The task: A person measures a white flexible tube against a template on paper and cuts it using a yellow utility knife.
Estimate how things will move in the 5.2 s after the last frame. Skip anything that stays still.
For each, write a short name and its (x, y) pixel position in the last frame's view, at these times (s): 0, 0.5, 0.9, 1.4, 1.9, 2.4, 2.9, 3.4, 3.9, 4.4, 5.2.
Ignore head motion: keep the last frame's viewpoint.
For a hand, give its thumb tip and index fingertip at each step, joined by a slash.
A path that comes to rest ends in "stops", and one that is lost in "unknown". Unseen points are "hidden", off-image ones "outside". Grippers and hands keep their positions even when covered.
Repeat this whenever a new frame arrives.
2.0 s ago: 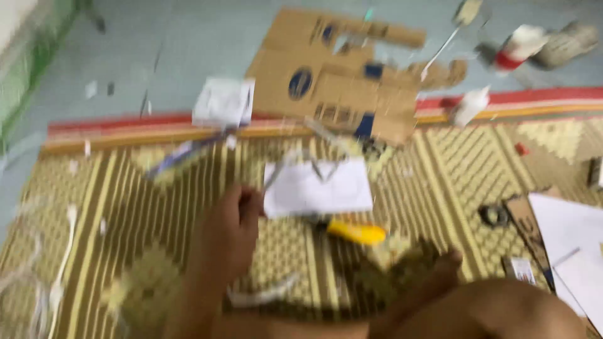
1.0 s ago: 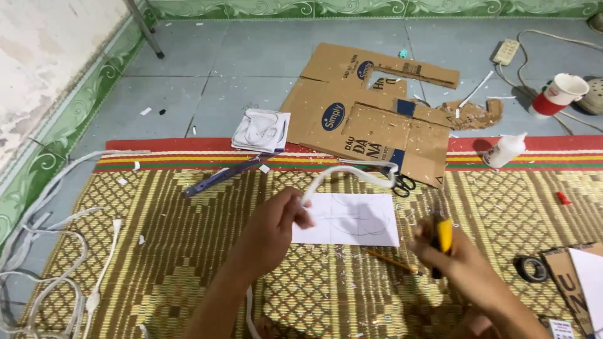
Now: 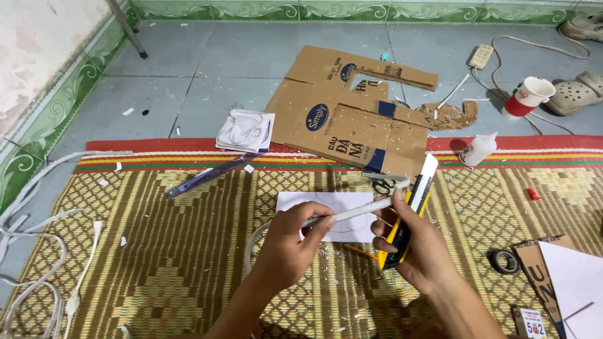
white flexible tube: (349, 214) (347, 222) (349, 226) (435, 213) (412, 194) (330, 173) (281, 215) (289, 223) (290, 223) (318, 243) (334, 254)
yellow utility knife: (411, 213) (449, 205) (437, 208) (468, 206) (496, 203) (403, 241) (427, 235) (420, 222) (440, 221) (416, 228) (419, 216)
left hand: (335, 226)/(334, 217) (245, 191)/(251, 187) (260, 259)/(291, 253) (355, 272)/(419, 279) (353, 275)/(359, 266) (329, 223)/(340, 214) (321, 232)/(326, 223) (317, 224)/(348, 224) (311, 221)/(339, 207) (328, 231)/(350, 230) (336, 259)/(342, 258)
right hand: (399, 196)/(381, 201) (438, 186)/(427, 186) (428, 191)/(419, 193) (461, 188)/(444, 187) (502, 174)/(493, 171) (378, 245)/(364, 241) (389, 247)/(386, 250) (398, 228)/(397, 239) (439, 196)/(427, 204) (389, 218)/(388, 196) (401, 201)/(397, 199)

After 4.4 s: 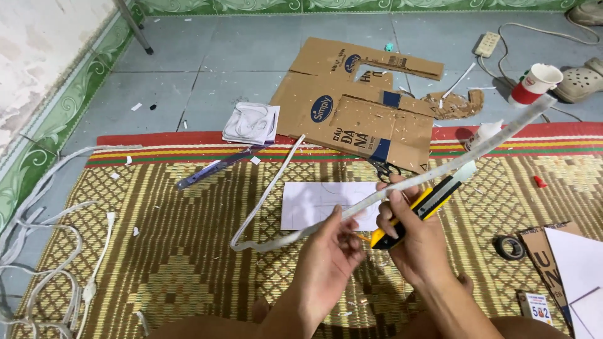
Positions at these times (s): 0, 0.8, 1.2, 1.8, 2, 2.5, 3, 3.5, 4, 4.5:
white flexible tube: (325, 224) (341, 234) (325, 214) (324, 210) (305, 207) (294, 206) (308, 216) (320, 213) (321, 212) (347, 233)
yellow utility knife: (422, 207) (425, 196) (427, 209) (405, 210) (397, 203) (389, 211) (386, 216) (376, 217) (394, 212) (415, 205)
left hand: (335, 213)/(356, 212) (343, 238)/(349, 238) (327, 210)/(348, 214) (316, 204)/(338, 212) (297, 201)/(316, 210) (287, 198)/(302, 205) (307, 208)/(325, 217) (317, 210)/(338, 214) (325, 213)/(342, 223) (344, 227)/(358, 259)
right hand: (395, 198)/(394, 178) (407, 182)/(403, 180) (422, 195)/(398, 185) (397, 219)/(390, 188) (403, 211)/(385, 186) (393, 217)/(372, 216) (398, 218)/(371, 201) (378, 234)/(372, 201) (388, 222)/(377, 203) (389, 207)/(385, 201)

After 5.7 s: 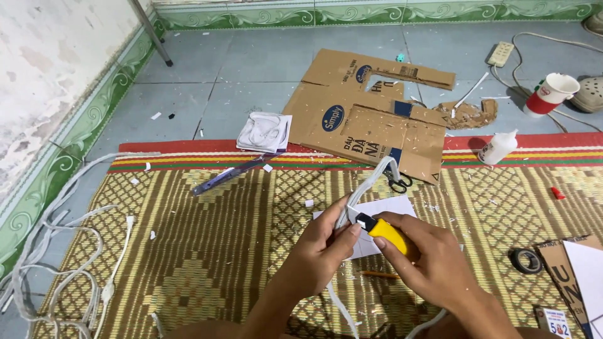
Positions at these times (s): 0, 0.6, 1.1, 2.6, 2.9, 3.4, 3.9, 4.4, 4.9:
white flexible tube: (336, 234) (337, 234) (334, 226) (322, 229) (334, 219) (353, 227) (360, 221) (369, 234) (366, 233)
yellow utility knife: (383, 231) (381, 237) (379, 235) (371, 228) (406, 212) (417, 200) (411, 207) (415, 216) (424, 209)
left hand: (354, 234)/(354, 201) (351, 234)/(356, 201) (351, 231)/(354, 200) (355, 223)/(350, 220) (338, 214)/(358, 191) (353, 224)/(376, 220) (364, 227)/(368, 213) (367, 236)/(379, 238) (364, 238)/(382, 230)
right hand: (383, 243)/(381, 222) (381, 247)/(382, 224) (378, 246)/(382, 221) (370, 238)/(377, 215) (406, 208)/(392, 204) (391, 207)/(391, 187) (388, 209)/(386, 211) (397, 215)/(383, 203) (398, 215)/(389, 194)

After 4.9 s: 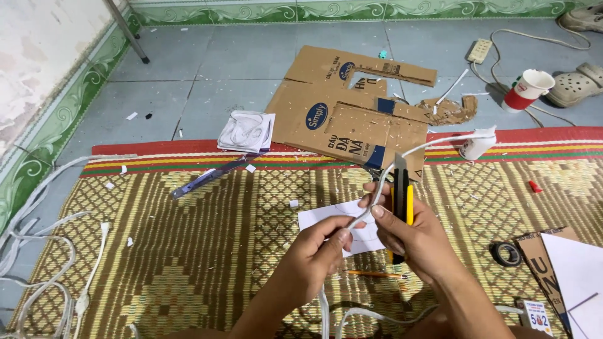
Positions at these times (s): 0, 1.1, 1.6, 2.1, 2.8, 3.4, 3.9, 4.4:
white flexible tube: (345, 232) (328, 241) (328, 239) (327, 239) (325, 236) (319, 232) stops
yellow utility knife: (401, 205) (368, 231) (369, 230) (365, 230) (364, 228) (360, 232) stops
left hand: (343, 236)/(361, 228) (335, 230)/(337, 199) (335, 226)/(338, 197) (336, 227)/(337, 202) (334, 223)/(343, 209) (334, 228)/(336, 195) (340, 232)/(337, 198) (339, 229)/(342, 198)
right hand: (377, 212)/(368, 191) (366, 242)/(359, 214) (371, 242)/(365, 216) (368, 239)/(366, 215) (366, 237)/(366, 209) (360, 241)/(359, 217) (362, 242)/(358, 209) (361, 242)/(359, 214)

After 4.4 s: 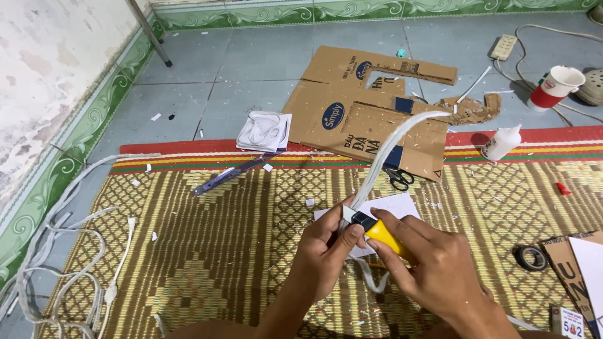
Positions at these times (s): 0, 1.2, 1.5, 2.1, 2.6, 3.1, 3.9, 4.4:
yellow utility knife: (379, 233) (377, 228) (376, 228) (372, 228) (370, 230) (372, 228) (371, 230) (365, 229)
left hand: (359, 230)/(361, 199) (354, 228)/(352, 193) (352, 225)/(355, 195) (349, 222)/(355, 193) (347, 220)/(351, 190) (353, 227)/(354, 194) (352, 228)/(354, 193) (348, 220)/(356, 196)
right hand: (381, 244)/(379, 215) (378, 238)/(376, 213) (377, 238)/(376, 215) (374, 238)/(375, 214) (370, 240)/(369, 218) (372, 238)/(374, 212) (371, 241)/(371, 212) (365, 240)/(365, 209)

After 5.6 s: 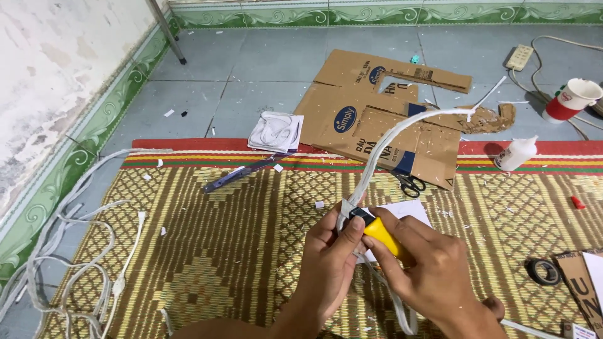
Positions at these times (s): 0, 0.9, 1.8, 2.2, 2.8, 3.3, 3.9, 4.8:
white flexible tube: (340, 228) (337, 229) (336, 225) (342, 224) (359, 233) (355, 235) (364, 235) (366, 232)
yellow utility knife: (378, 232) (375, 235) (375, 225) (416, 207) (405, 197) (412, 216) (428, 216) (423, 216)
left hand: (357, 226)/(364, 209) (359, 225)/(361, 202) (356, 223)/(358, 192) (344, 219)/(364, 207) (359, 236)/(366, 239) (353, 230)/(367, 238) (359, 235)/(370, 243) (375, 230)/(384, 228)
right hand: (375, 242)/(378, 215) (372, 242)/(377, 215) (374, 234)/(378, 208) (391, 215)/(380, 200) (381, 192)/(377, 207) (395, 201)/(388, 224) (402, 218)/(396, 215) (394, 220)/(388, 216)

